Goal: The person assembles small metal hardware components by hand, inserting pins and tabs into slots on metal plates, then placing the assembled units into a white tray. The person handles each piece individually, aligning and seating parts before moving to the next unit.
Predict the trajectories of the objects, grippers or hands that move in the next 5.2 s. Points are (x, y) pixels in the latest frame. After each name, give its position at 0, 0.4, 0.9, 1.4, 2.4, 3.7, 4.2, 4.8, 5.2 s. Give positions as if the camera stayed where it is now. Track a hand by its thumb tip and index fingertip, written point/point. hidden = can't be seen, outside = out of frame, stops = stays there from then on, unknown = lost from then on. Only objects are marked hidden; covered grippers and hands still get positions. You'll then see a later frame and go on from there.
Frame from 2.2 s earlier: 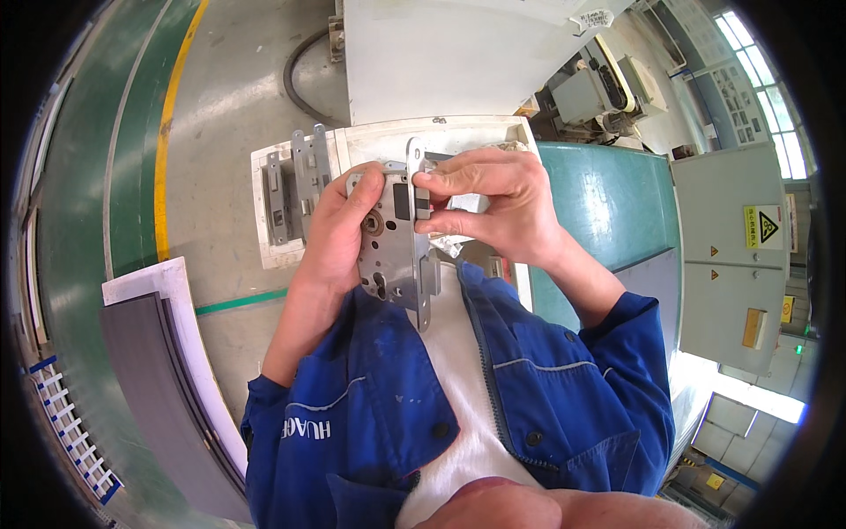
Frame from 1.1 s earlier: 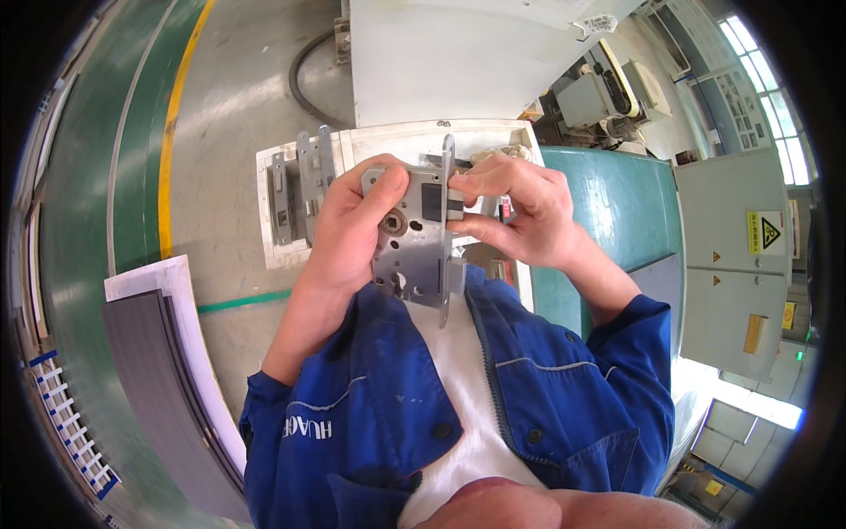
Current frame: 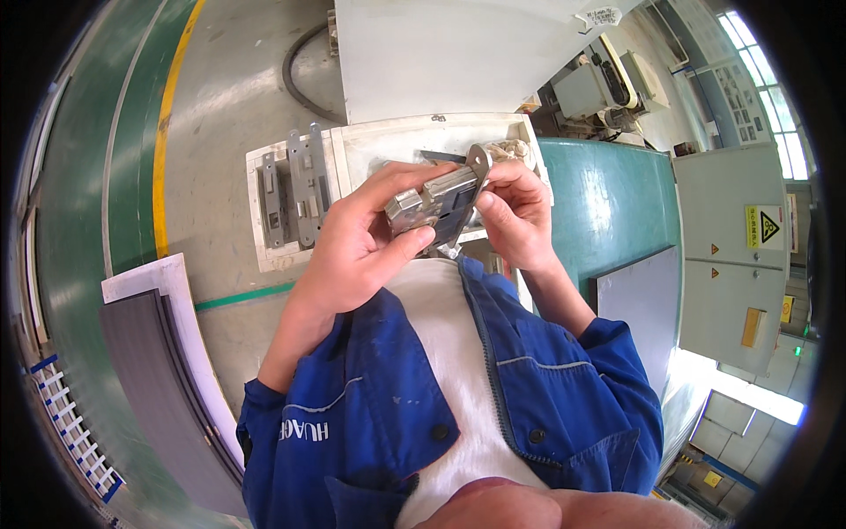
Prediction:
grey mortise lock body with black patch: (440, 205) (436, 210) (462, 201) (449, 207) (424, 215) (412, 202) (413, 200) (430, 188) (425, 185)
left hand: (425, 224)/(445, 166) (394, 188)/(411, 142) (417, 184)/(420, 145) (432, 211)/(437, 189) (284, 232)/(267, 224) (391, 222)/(379, 198) (393, 222)/(383, 196) (302, 218)/(285, 197) (284, 215)/(262, 201)
right hand: (480, 202)/(475, 172) (438, 220)/(409, 161) (414, 210)/(430, 176) (436, 213)/(448, 185) (428, 211)/(439, 192) (399, 236)/(431, 176) (401, 235)/(432, 176) (417, 209)/(454, 177) (412, 199)/(451, 171)

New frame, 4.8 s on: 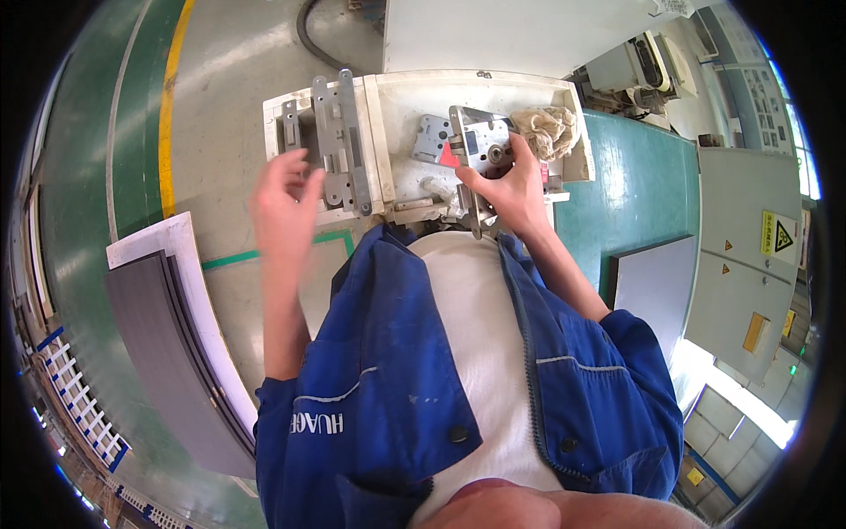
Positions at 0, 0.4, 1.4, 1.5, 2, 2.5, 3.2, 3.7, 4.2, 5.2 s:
grey mortise lock body with black patch: (481, 149) (470, 145) (494, 142) (496, 142) (525, 133) stops
bluish silver mortise lock body: (292, 128) (294, 140) (384, 132) (406, 131) (473, 137) (500, 132) (518, 197) (516, 151) (528, 161) (519, 177)
left hand: (328, 174)/(309, 149) (305, 169)/(280, 154) (379, 175)/(359, 155) (399, 174)/(381, 151) (429, 162)/(430, 127) (440, 180)/(429, 137) (456, 199)/(454, 174) (451, 171)/(441, 146) (452, 183)/(440, 150) (453, 245)/(457, 218)
right hand: (459, 170)/(497, 139) (450, 158)/(491, 131) (478, 160)/(517, 137) (480, 162)/(518, 139) (485, 142)/(456, 130) (498, 156)/(484, 130) (512, 209)/(510, 187) (487, 172)/(489, 142) (496, 174)/(496, 150) (500, 164)/(473, 152)

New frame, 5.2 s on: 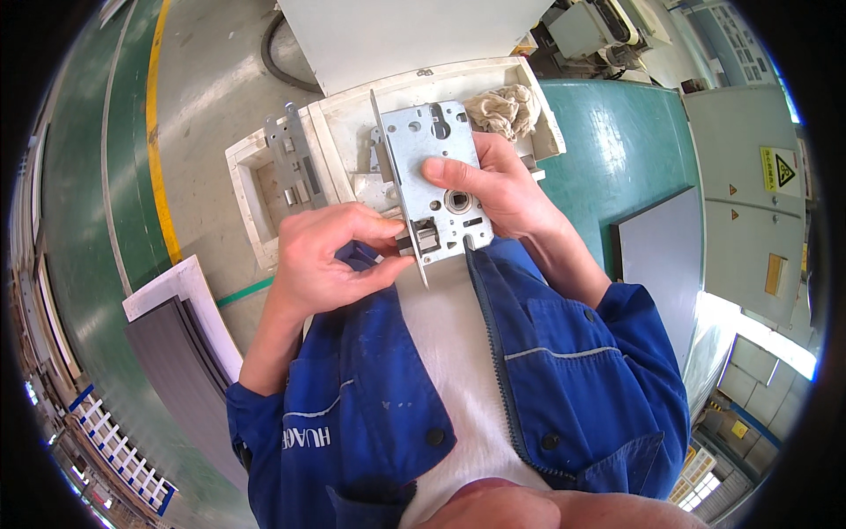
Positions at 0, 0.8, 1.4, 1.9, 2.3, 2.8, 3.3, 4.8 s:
grey mortise lock body with black patch: (437, 130) (437, 130) (449, 139) (448, 140) (453, 137) (455, 133) (463, 138) (617, 149)
bluish silver mortise lock body: (434, 179) (307, 175) (266, 200) (261, 194) (262, 197) (266, 183) (266, 191) (266, 191)
left hand: (404, 255)/(397, 230) (289, 198)/(291, 183) (252, 216)/(253, 213) (242, 218)/(250, 206) (257, 212)/(254, 211) (273, 206)/(258, 207) (411, 159)/(384, 122) (428, 116)/(427, 102)
right hand: (429, 166)/(406, 159) (455, 114)/(440, 105) (436, 174)/(479, 133) (439, 168)/(478, 137) (437, 167)/(472, 134) (430, 177)/(468, 126) (417, 183)/(469, 118) (577, 158)/(567, 123)

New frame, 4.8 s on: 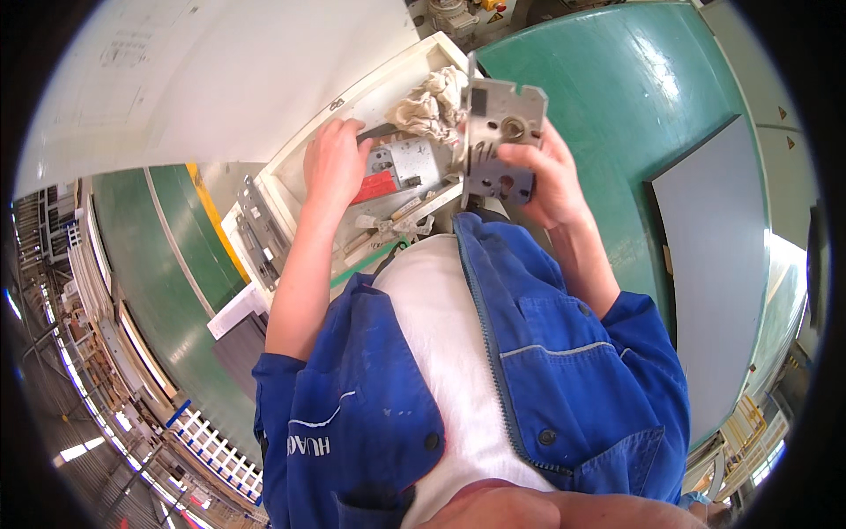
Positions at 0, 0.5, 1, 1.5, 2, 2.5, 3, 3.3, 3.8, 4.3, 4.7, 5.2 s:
grey mortise lock body with black patch: (502, 142) (455, 149) (427, 129) (411, 133) (412, 136) (413, 134) (408, 136) (408, 165) (414, 208) (415, 242) stops
thin black blade: (377, 131) (387, 117) (396, 114) (376, 124) (376, 127) (383, 125) (370, 144) (348, 167) (372, 217) (383, 253) (388, 256) (386, 264)
left hand: (364, 139)/(359, 126) (368, 153)/(365, 140) (380, 180)/(392, 141) (369, 183)/(381, 144) (370, 181)/(371, 144) (378, 184)/(388, 145) (363, 173)/(364, 141) (318, 186)/(335, 166) (330, 228)/(360, 214) (350, 264)/(378, 250) (355, 272)/(381, 257) (354, 276)/(383, 265)
right hand: (502, 147)/(493, 99) (467, 150)/(438, 94) (406, 165)/(389, 136) (391, 166)/(382, 161) (395, 165)/(378, 161) (391, 168)/(384, 158) (405, 167)/(398, 142) (420, 183)/(418, 169) (426, 217)/(440, 194) (425, 253)/(437, 231) (428, 254)/(442, 233) (428, 260)/(442, 239)

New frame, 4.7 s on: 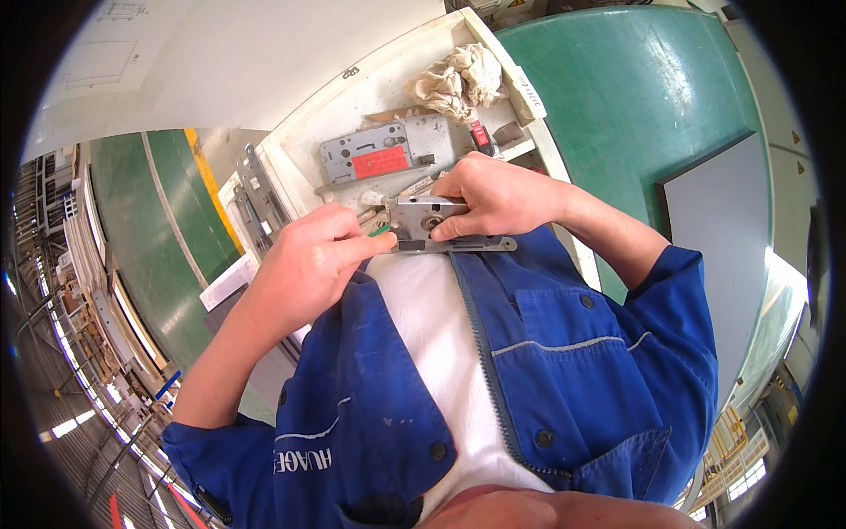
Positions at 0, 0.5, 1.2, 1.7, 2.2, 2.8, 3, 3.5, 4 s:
grey mortise lock body with black patch: (431, 224) (427, 228) (413, 226) (407, 230) (407, 226) (408, 221) (407, 215) (399, 208) (395, 211)
thin black blade: (402, 238) (400, 247) (397, 246) (398, 246) (399, 247) (386, 239) (382, 231) (368, 229) (364, 227)
left hand: (362, 253)/(392, 239) (362, 257)/(394, 247) (346, 261)/(378, 248) (370, 282)/(386, 257) (354, 269)/(375, 252) (339, 256)/(365, 240) (340, 261)/(365, 235) (347, 269)/(363, 240) (336, 265)/(355, 234)
right hand: (442, 239)/(456, 216) (441, 245)/(456, 223) (431, 238)/(453, 218) (430, 242)/(449, 226) (431, 239)/(449, 219) (426, 233)/(446, 213) (423, 230)/(438, 210) (416, 224)/(433, 210) (416, 225)/(425, 209)

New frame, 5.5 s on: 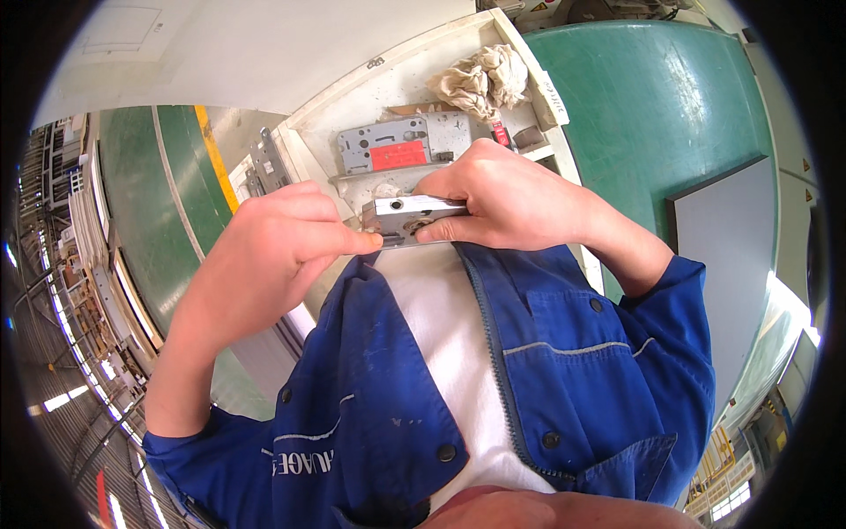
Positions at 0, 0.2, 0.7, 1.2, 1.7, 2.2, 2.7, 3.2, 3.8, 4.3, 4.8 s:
grey mortise lock body with black patch: (415, 218) (412, 216) (408, 226) (411, 232) (457, 164) (448, 164) (444, 171) (442, 162) (433, 162) (430, 160) (436, 166)
thin black blade: (390, 241) (382, 237) (374, 241) (378, 247) (299, 212) (385, 170) (386, 176) (377, 159) (373, 162) (367, 162) (366, 164)
left hand: (337, 257)/(367, 242) (337, 246)/(352, 234) (337, 251)/(341, 244) (344, 261)/(345, 251) (263, 233)/(259, 219) (355, 212)/(367, 181) (355, 217)/(370, 188) (345, 185)/(358, 159) (354, 189)/(358, 170) (343, 191)/(349, 170) (337, 198)/(347, 174)
right hand: (431, 240)/(453, 214) (432, 234)/(438, 208) (425, 239)/(459, 220) (429, 242)/(458, 221) (464, 179)/(471, 169) (453, 176)/(468, 177) (451, 185)/(472, 177) (448, 174)/(474, 170) (438, 175)/(458, 166) (436, 173)/(452, 163) (439, 182)/(451, 170)

